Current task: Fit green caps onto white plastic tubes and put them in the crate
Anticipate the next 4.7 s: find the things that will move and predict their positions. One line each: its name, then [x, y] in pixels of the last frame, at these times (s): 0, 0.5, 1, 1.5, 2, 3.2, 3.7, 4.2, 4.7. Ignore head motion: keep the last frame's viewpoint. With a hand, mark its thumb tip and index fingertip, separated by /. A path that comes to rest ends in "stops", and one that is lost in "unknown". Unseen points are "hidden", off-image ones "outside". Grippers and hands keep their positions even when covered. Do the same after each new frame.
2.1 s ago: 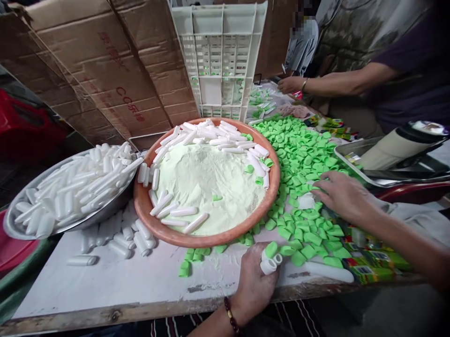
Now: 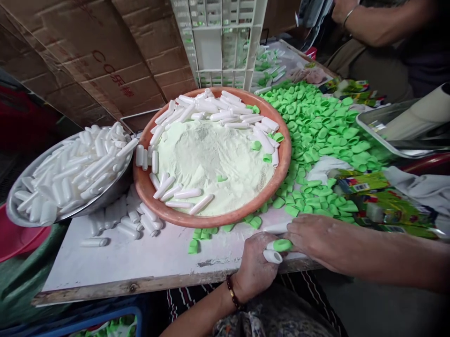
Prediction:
bunch of white plastic tubes: [274, 252] [267, 250] [268, 250] [268, 252] [271, 251] [252, 251] [265, 255] [207, 277] [190, 269]
left hand: [281, 247]/[283, 258] [283, 247]/[277, 247] [284, 252]/[278, 248] [284, 254]/[281, 250] [282, 253]/[280, 250] [257, 252]/[258, 253] [259, 264]/[258, 260] [211, 270]/[212, 273] [193, 263]/[194, 266]

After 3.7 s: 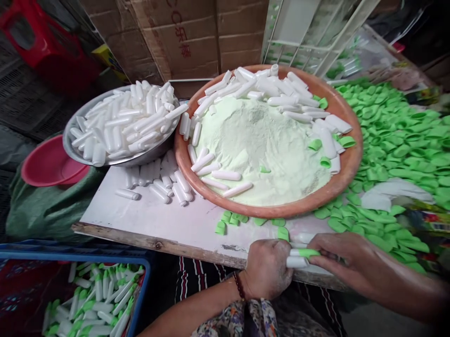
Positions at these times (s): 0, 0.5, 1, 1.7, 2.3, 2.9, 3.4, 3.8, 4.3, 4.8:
bunch of white plastic tubes: [297, 258] [236, 260] [218, 246] [241, 244] [241, 243] [253, 239] [257, 234] [257, 240] [257, 241] [254, 239]
left hand: [287, 265]/[288, 261] [244, 254]/[242, 258] [223, 241]/[222, 244] [239, 246]/[235, 247] [235, 242]/[234, 243] [251, 239]/[249, 243] [261, 241]/[255, 238] [263, 243]/[254, 241] stops
right hand: [312, 259]/[321, 266] [259, 244]/[252, 233] [245, 233]/[245, 221] [249, 255]/[246, 254] [267, 245]/[263, 237] [318, 217]/[319, 207] [302, 237]/[303, 229] [273, 252]/[271, 246] [273, 251]/[272, 248] [304, 244]/[300, 249]

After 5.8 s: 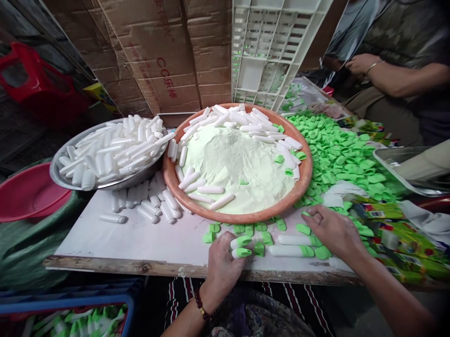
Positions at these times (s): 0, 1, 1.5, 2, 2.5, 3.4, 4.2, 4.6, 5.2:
bunch of white plastic tubes: [240, 247] [241, 248] [247, 251] [253, 249] [230, 269] hidden hidden hidden hidden
white tube with green cap: [297, 240] [297, 240] [297, 240] [297, 240] [246, 257] hidden hidden hidden hidden
white tube with green cap: [288, 251] [288, 251] [288, 251] [288, 251] [247, 261] hidden hidden hidden hidden
second bunch of white plastic tubes: hidden hidden hidden hidden hidden [121, 238] [191, 180] [211, 185] [222, 178]
small handful of white tubes: hidden hidden hidden hidden hidden [218, 207] [219, 201] [247, 183] [245, 178]
left hand: [242, 249]/[238, 252] [247, 251]/[239, 251] [244, 250]/[243, 249] [249, 254]/[254, 251] [255, 281]/[246, 260] [127, 238]/[123, 226] [197, 197]/[194, 197] [214, 184]/[213, 182] [223, 184]/[219, 182]
right hand: [303, 216]/[306, 213] [259, 257]/[258, 248] [245, 254]/[242, 254] [306, 263]/[300, 248] [242, 269]/[228, 255] [223, 207]/[225, 209] [221, 204]/[229, 208] [247, 186]/[253, 191] [246, 184]/[251, 190]

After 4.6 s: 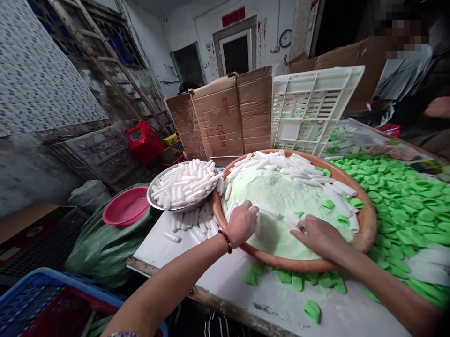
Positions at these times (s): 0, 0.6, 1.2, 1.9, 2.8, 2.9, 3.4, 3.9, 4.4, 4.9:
second bunch of white plastic tubes: [256, 219] [266, 214] hidden hidden [267, 184] [268, 182] [268, 208] [266, 217] [269, 220] [286, 244]
small handful of white tubes: [292, 223] [290, 217] [285, 233] hidden [277, 187] [278, 185] hidden hidden hidden hidden
left hand: [259, 218]/[257, 216] [267, 219]/[263, 217] [261, 224]/[257, 224] [262, 215]/[261, 217] [276, 186]/[264, 191] [277, 185]/[265, 189] [285, 211]/[279, 206] [280, 223]/[273, 216] [280, 231]/[278, 223] [305, 254]/[300, 247]
right hand: [293, 226]/[300, 233] [291, 223]/[298, 231] [283, 230]/[290, 235] [275, 210]/[282, 214] [274, 189]/[274, 191] [275, 187]/[274, 189] [278, 219]/[274, 213] [297, 210]/[301, 213] [298, 220]/[294, 218] [395, 257]/[388, 258]

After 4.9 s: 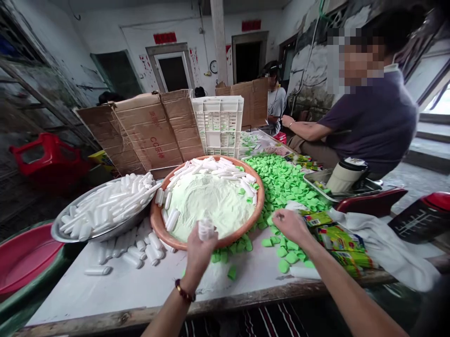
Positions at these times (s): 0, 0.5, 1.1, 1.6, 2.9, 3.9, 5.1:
second bunch of white plastic tubes: [206, 229] [261, 257] [264, 261] [258, 255] [262, 262] [259, 258] [260, 263]
left hand: [219, 232]/[216, 228] [268, 269]/[266, 261] [267, 268]/[267, 262] [262, 266]/[265, 248] [269, 262]/[269, 266] [266, 260]/[267, 260] [265, 258]/[263, 268]
right hand: [271, 215]/[270, 217] [270, 204]/[273, 205] [268, 241]/[270, 243] [276, 221]/[278, 224] [262, 252]/[262, 253] [264, 241]/[261, 239] [261, 237]/[264, 249]

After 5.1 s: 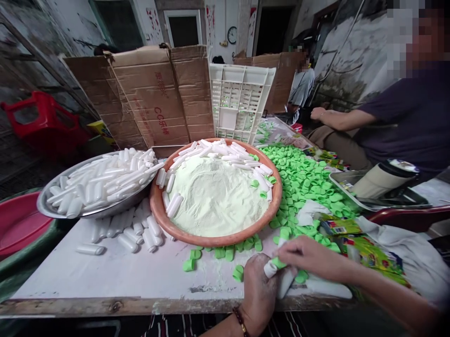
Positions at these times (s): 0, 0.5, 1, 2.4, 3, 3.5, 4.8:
left hand: [279, 263]/[276, 274] [278, 263]/[277, 264] [278, 267]/[278, 268] [279, 264]/[277, 268] [279, 262]/[281, 264] [277, 262]/[277, 264] [276, 262]/[275, 268]
right hand: [280, 242]/[281, 254] [295, 196]/[299, 198] [277, 261]/[275, 264] [294, 225]/[290, 227] [277, 255]/[270, 247] [305, 251]/[303, 241] [298, 211]/[297, 212]

